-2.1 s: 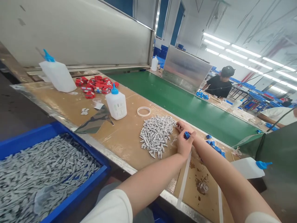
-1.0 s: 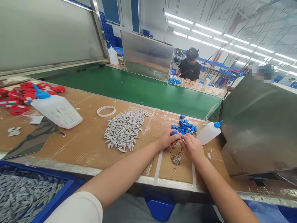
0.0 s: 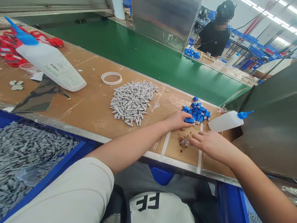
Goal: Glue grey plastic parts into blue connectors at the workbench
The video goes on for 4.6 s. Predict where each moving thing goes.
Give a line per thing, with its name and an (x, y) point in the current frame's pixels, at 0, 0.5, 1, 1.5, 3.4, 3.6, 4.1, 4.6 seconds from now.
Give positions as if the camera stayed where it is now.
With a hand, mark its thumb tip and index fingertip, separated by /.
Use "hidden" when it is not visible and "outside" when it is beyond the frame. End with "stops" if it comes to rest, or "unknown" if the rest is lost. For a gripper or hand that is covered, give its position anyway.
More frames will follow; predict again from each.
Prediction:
small grey plastic part: (188, 141) (197, 123) (195, 126) (195, 124) hidden hidden hidden hidden
blue connector: hidden hidden hidden hidden hidden (179, 103) (188, 120) (187, 115)
small grey plastic part: hidden hidden hidden hidden (158, 86) (182, 94) (188, 142) (187, 141)
right hand: (197, 141)/(196, 146) (200, 124)/(197, 129) (196, 127)/(194, 132) (196, 124)/(193, 131) (160, 88)/(161, 90) (181, 97)/(182, 96) (198, 144)/(188, 144) (193, 144)/(184, 146)

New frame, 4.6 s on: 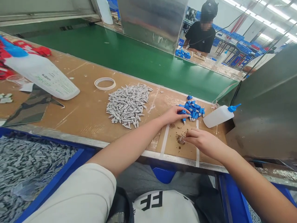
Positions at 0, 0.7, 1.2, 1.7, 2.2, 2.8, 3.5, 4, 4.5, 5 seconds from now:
blue connector: (182, 113) (181, 120) (183, 119) (186, 120) (186, 121) (187, 119) (186, 119) hidden hidden hidden
small grey plastic part: (184, 138) (189, 120) (190, 121) (188, 123) (188, 123) (191, 120) hidden hidden hidden hidden
pile of blue connectors: (192, 110) (192, 110) (192, 110) (192, 110) (192, 110) (192, 110) (192, 110) (201, 110) (206, 93) (231, 80)
left hand: (189, 116)/(189, 115) (182, 124)/(183, 120) (187, 124)/(187, 118) (188, 114)/(182, 120) (187, 114)/(182, 122) (190, 115)/(181, 120) (187, 118)/(180, 121) (188, 123)/(197, 113) (194, 101)/(198, 94) (199, 109)/(201, 107)
right hand: (190, 139)/(181, 142) (193, 123)/(189, 122) (190, 123)/(187, 121) (189, 122)/(188, 130) (188, 122)/(189, 130) (193, 120)/(190, 129) (189, 119)/(188, 127) (197, 123)/(191, 130) (186, 126)/(188, 134) (184, 126)/(186, 133)

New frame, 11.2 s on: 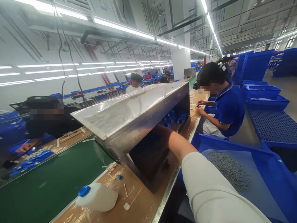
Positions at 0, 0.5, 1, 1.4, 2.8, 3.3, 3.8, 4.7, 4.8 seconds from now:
handful of blue connectors: hidden hidden (167, 215) outside hidden outside outside outside outside

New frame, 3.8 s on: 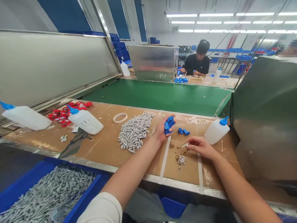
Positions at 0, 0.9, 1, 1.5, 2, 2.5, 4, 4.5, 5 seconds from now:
handful of blue connectors: (169, 125) (177, 133) (176, 134) (180, 137) (179, 132) (182, 132) (179, 131) (177, 131) (176, 131)
small grey plastic part: (185, 145) (179, 156) (179, 156) (189, 133) (187, 134) hidden hidden hidden hidden
blue connector: hidden (182, 123) (182, 125) (185, 131) (185, 132) (186, 132) (189, 120) stops
small grey plastic part: hidden hidden hidden hidden hidden hidden hidden (147, 125) (160, 119)
left hand: (170, 115)/(175, 116) (179, 122)/(183, 126) (178, 121)/(182, 129) (182, 126)/(182, 140) (182, 128)/(181, 139) (183, 131)/(180, 142) (180, 131)/(181, 127) (178, 130)/(181, 132) (180, 124)/(182, 126)
right hand: (186, 146)/(185, 144) (185, 159)/(179, 163) (186, 158)/(180, 163) (191, 134)/(190, 136) (187, 134)/(187, 136) (189, 137)/(189, 143) (188, 125)/(186, 130) (150, 126)/(150, 127) (158, 119)/(161, 121)

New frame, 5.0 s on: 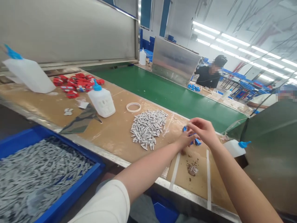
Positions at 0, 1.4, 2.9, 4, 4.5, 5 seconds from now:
handful of blue connectors: (193, 139) (197, 143) hidden (191, 140) hidden hidden
small grey plastic part: (187, 125) (210, 145) (200, 150) (206, 144) hidden hidden
blue connector: hidden (201, 144) (201, 147) (207, 140) (217, 146) hidden
small grey plastic part: hidden hidden hidden hidden (166, 130) (191, 129)
left hand: (200, 135)/(199, 137) (205, 149)/(202, 147) (202, 141)/(194, 149) (193, 138)/(191, 136) unknown
right hand: (187, 124)/(186, 126) (213, 146)/(212, 146) (202, 152)/(202, 158) (209, 142)/(204, 147) (167, 130)/(170, 132) (192, 131)/(190, 131)

